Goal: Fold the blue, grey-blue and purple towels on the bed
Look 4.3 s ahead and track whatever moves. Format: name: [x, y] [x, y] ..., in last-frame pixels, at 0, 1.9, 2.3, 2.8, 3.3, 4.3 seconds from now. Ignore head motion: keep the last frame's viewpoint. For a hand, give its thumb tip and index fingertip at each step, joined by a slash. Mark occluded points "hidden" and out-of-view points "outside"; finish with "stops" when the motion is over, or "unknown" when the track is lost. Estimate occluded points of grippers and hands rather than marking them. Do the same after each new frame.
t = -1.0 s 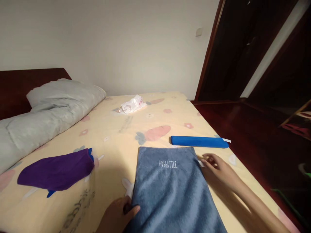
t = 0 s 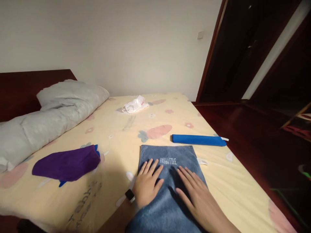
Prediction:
left hand: [157, 183]/[160, 169] [142, 207]/[150, 187] [141, 206]/[151, 188] [142, 211]/[149, 192] stops
right hand: [186, 197]/[184, 176] [221, 209]/[213, 187] [220, 206]/[212, 190] [224, 208]/[213, 191] [224, 208]/[215, 192] [222, 206]/[213, 191]

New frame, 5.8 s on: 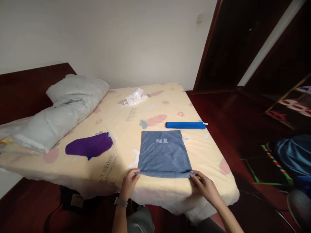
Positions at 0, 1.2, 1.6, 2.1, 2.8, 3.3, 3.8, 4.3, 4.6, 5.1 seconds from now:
left hand: [139, 173]/[140, 171] [137, 164]/[139, 160] [140, 166]/[138, 162] [151, 171]/[154, 166] [149, 176]/[150, 163] [137, 173]/[142, 163] [139, 174]/[147, 165] [138, 169]/[141, 163] [139, 163]/[138, 158] [142, 159]/[138, 157]
right hand: [191, 174]/[190, 172] [190, 166]/[190, 168] [188, 167]/[192, 169] [174, 169]/[175, 163] [180, 176]/[182, 162] [189, 174]/[185, 165] [187, 177]/[182, 167] [189, 169]/[186, 163] [189, 162]/[190, 161] [187, 159]/[190, 157]

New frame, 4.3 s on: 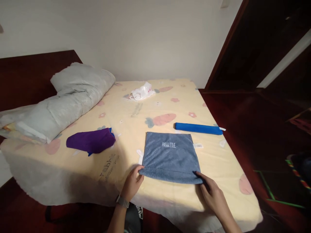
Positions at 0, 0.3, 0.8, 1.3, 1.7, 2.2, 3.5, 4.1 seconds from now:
left hand: [141, 175]/[144, 167] [143, 167]/[141, 162] [146, 164]/[141, 160] [142, 163]/[139, 161] [143, 166]/[144, 161] [159, 178]/[162, 166] [140, 164]/[141, 160] [142, 165]/[141, 158]
right hand: [201, 182]/[197, 173] [201, 174]/[201, 171] [200, 170]/[202, 167] [200, 173]/[201, 171] [197, 174]/[197, 170] [176, 180]/[176, 166] [202, 173]/[202, 170] [196, 174]/[197, 171]

